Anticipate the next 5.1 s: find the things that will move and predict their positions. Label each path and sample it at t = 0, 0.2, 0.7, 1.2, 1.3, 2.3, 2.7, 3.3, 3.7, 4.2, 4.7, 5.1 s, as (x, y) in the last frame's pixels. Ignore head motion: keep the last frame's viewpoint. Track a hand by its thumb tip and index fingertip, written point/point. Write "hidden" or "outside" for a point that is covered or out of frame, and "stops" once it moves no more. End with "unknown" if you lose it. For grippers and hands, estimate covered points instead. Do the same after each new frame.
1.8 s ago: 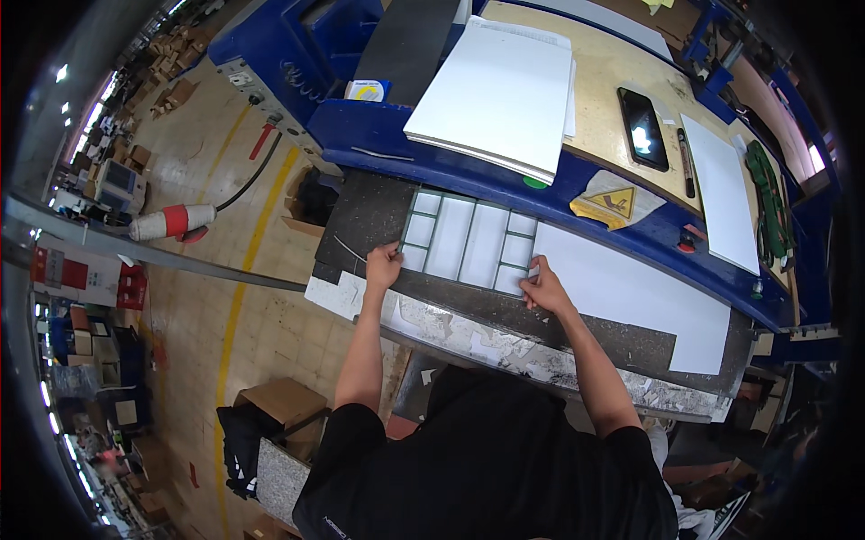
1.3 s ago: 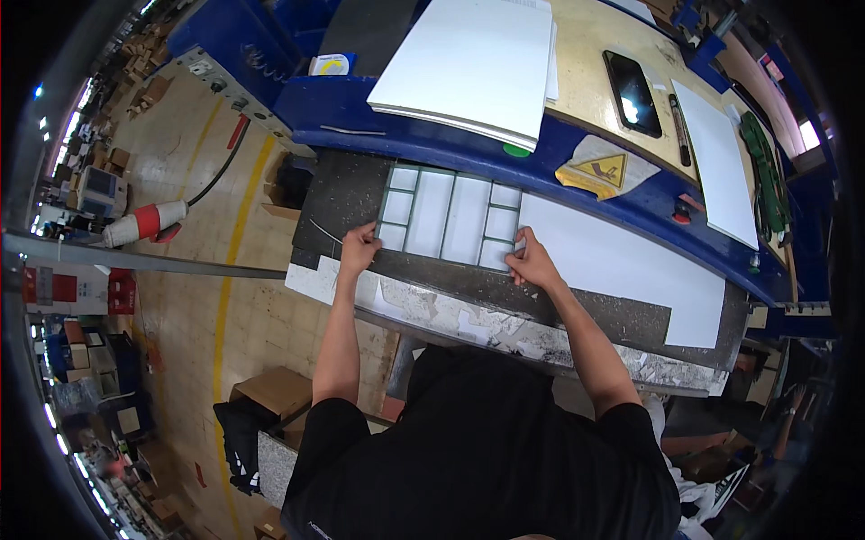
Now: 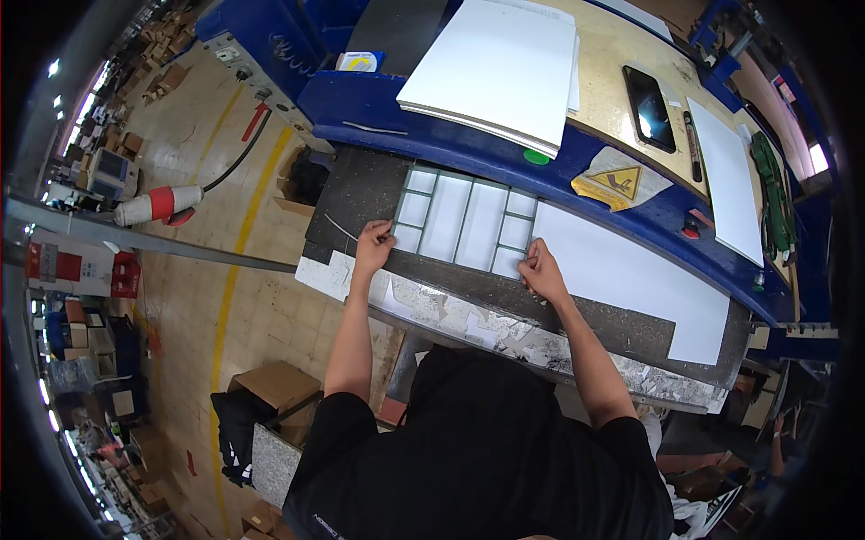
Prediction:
green metal grid cutting die: (464, 221) (464, 221) (462, 221) (464, 220) (464, 216) (479, 201) (479, 201) (479, 201) (479, 201) (479, 201) (472, 211) (472, 213)
dark sliding press table: (520, 293) (520, 293) (520, 293) (520, 293) (520, 293) (520, 293) (536, 243) (550, 229) (563, 228) (547, 257) (527, 308) (527, 308)
left hand: (393, 239)/(392, 219) (393, 238)/(393, 218) (392, 240)/(392, 220) (394, 240)/(394, 220) (394, 242)/(393, 221) (390, 227)/(388, 217) (493, 276)/(486, 283) (511, 247)/(504, 251) (511, 246)/(504, 249) (493, 288)/(484, 293) (502, 274)/(476, 272) (508, 247)/(485, 250)

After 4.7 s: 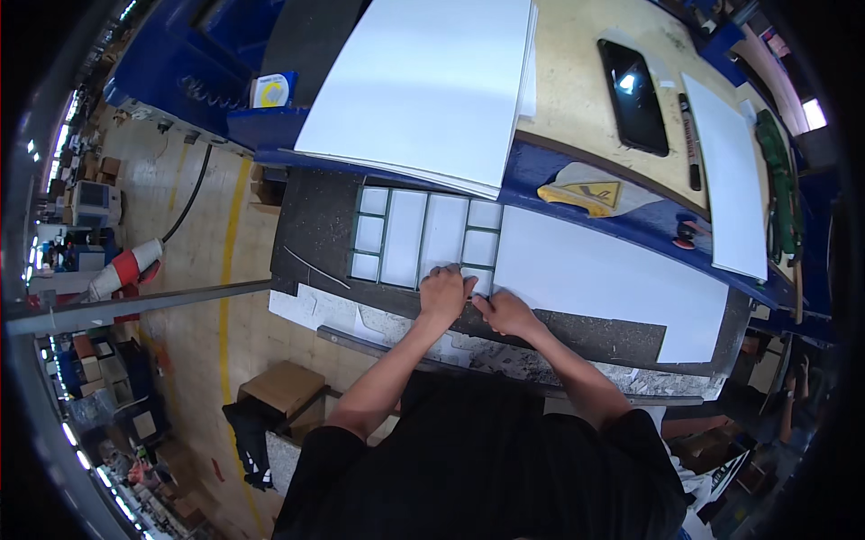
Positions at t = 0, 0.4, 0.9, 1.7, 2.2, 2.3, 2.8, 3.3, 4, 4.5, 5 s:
green metal grid cutting die: (424, 239) (424, 242) (431, 243) (443, 235) (427, 239) (427, 251) (391, 277) (377, 297) (403, 273) (462, 285) (579, 275)
wooden-handled hammer: (797, 288) (797, 288) (797, 288) (803, 285) (533, 347) (543, 356) (569, 364) (575, 360) stops
white rectangular cut sheet: (408, 239) (408, 239) (408, 239) (408, 239) (408, 239) (416, 242) (402, 258) (406, 263) (415, 256) stops
left hand: (477, 278)/(451, 277) (482, 250)/(458, 254) (464, 242)/(456, 246) (469, 230)/(457, 235) (467, 229)/(458, 235) (466, 235)/(458, 242) (471, 271)/(455, 278) (410, 236)/(400, 241) (394, 238)/(383, 236) (426, 258)/(417, 268) (532, 238)/(526, 239)
right hand: (475, 296)/(495, 323) (483, 288)/(496, 301) (480, 294)/(490, 302) (800, 292)/(803, 299) (544, 365)/(550, 367) (539, 363)/(539, 369) (570, 366)/(584, 361) (446, 293)/(454, 291) (404, 270)/(406, 242) (452, 284)/(458, 291) (559, 252)/(558, 263)

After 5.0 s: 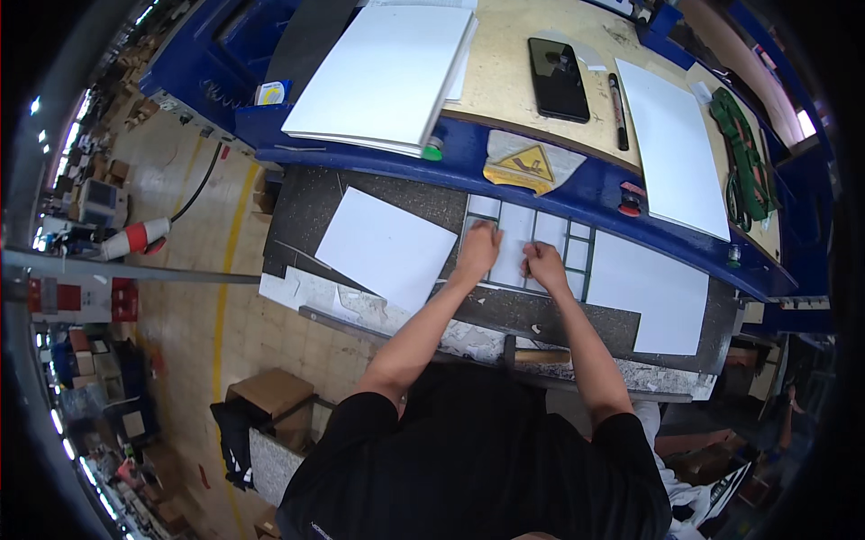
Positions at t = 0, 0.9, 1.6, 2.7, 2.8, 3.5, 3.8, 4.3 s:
left hand: (497, 232)/(492, 234) (457, 280)/(451, 274) (454, 284)/(449, 276) (457, 280)/(450, 269) stops
right hand: (525, 247)/(526, 259) (580, 284)/(590, 250) stops

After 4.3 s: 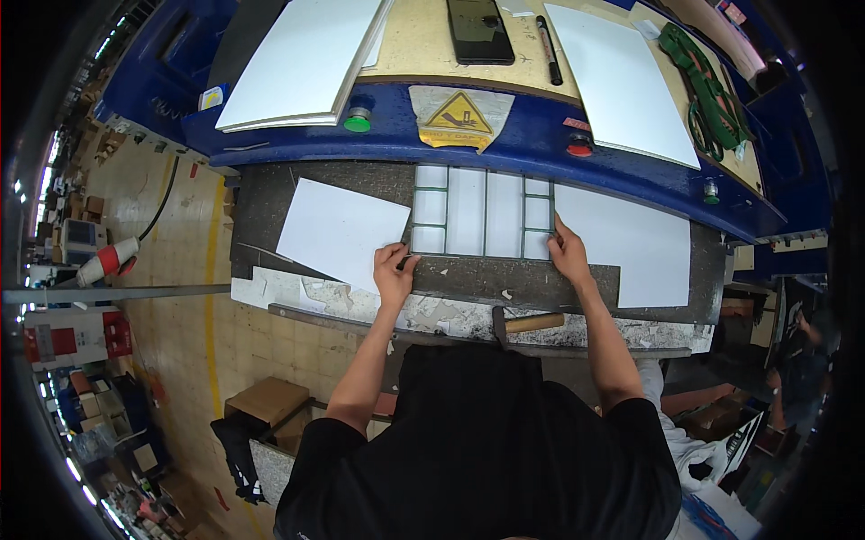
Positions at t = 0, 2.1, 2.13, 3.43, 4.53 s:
wooden-handled hammer: (528, 323) (528, 323) (528, 323) (528, 323) (556, 309)
dark sliding press table: (477, 271) (491, 249) (497, 245) (490, 206) (480, 269)
left hand: (415, 257)/(408, 245) (440, 297)/(433, 303) (444, 289)/(437, 295) (450, 258)/(443, 257) (480, 234)/(467, 235)
right hand: (550, 240)/(554, 210) (594, 270)/(600, 265) (633, 262)/(640, 259) (563, 286)/(577, 274) (536, 332)/(545, 324)

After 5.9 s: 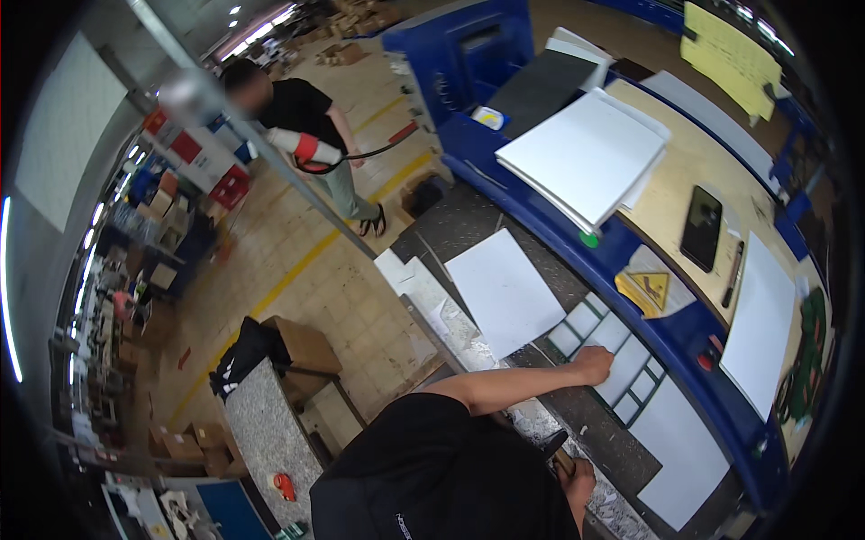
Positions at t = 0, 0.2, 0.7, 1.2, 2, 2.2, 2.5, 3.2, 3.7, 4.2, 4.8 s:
green metal grid cutting die: (607, 359) (608, 363) (605, 367) (600, 374) (605, 373) (601, 372) (602, 373) (606, 372) (602, 376) (628, 434) (643, 470)
white rectangular cut sheet: (612, 362) (616, 367) (606, 371) (598, 379) (595, 377) (595, 375) (591, 376) (594, 370) (594, 370) (595, 374) (524, 330)
left hand: (601, 369)/(597, 366) (599, 381)/(598, 377) (555, 337)/(539, 342) (548, 348)/(531, 350) (549, 348)/(530, 348) (595, 386)/(587, 378) (594, 417)/(624, 379) (579, 378)/(579, 375) (529, 329)/(534, 332) (582, 362)/(605, 324) (528, 295)/(540, 282)
right hand: (557, 469)/(572, 465) (570, 469)/(582, 465) (571, 371)/(594, 342) (566, 385)/(586, 348) (635, 401)/(641, 390) (634, 399)/(643, 388) (634, 389)/(637, 382) (628, 398)/(631, 394) (588, 371)/(597, 378) (636, 440)/(633, 446) (654, 472)/(649, 477)

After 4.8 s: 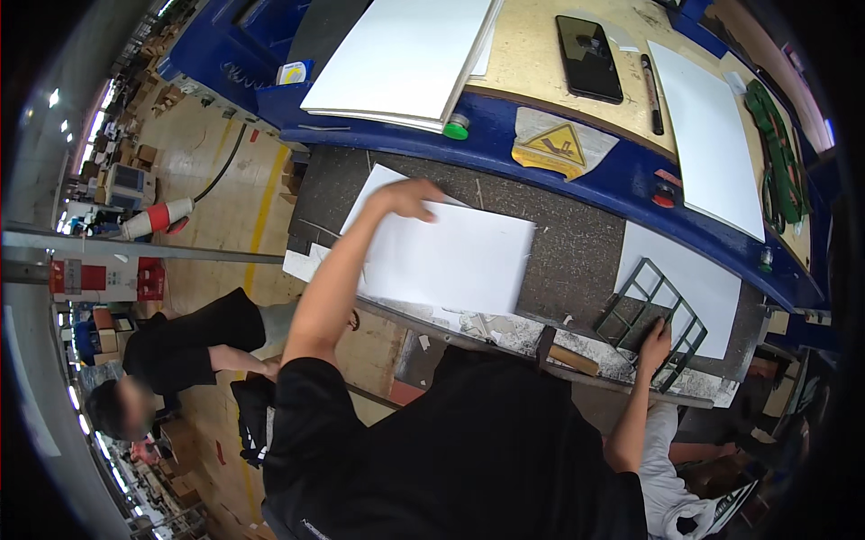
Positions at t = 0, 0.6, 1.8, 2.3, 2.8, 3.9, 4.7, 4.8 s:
green metal grid cutting die: (651, 324) (651, 321) (702, 347) (643, 295) (603, 273) (651, 323) (663, 304) (666, 300)
large notched white sheet: (683, 283) (683, 283) (695, 297) (674, 307) (674, 307) (674, 307) (635, 274) (639, 270)
left hand: (432, 222)/(438, 200) (548, 373)/(560, 349) (574, 266)/(564, 258) (522, 266)/(510, 260) (543, 278)/(531, 265) (589, 336)/(585, 336) (598, 321)/(599, 323) (598, 306)/(594, 304)
right hand: (663, 318)/(661, 322) (660, 316)/(658, 323) (717, 347)/(703, 353) (655, 287)/(643, 293) (613, 263)/(610, 274) (692, 356)/(696, 350) (666, 311)/(667, 313) (669, 305)/(670, 309)

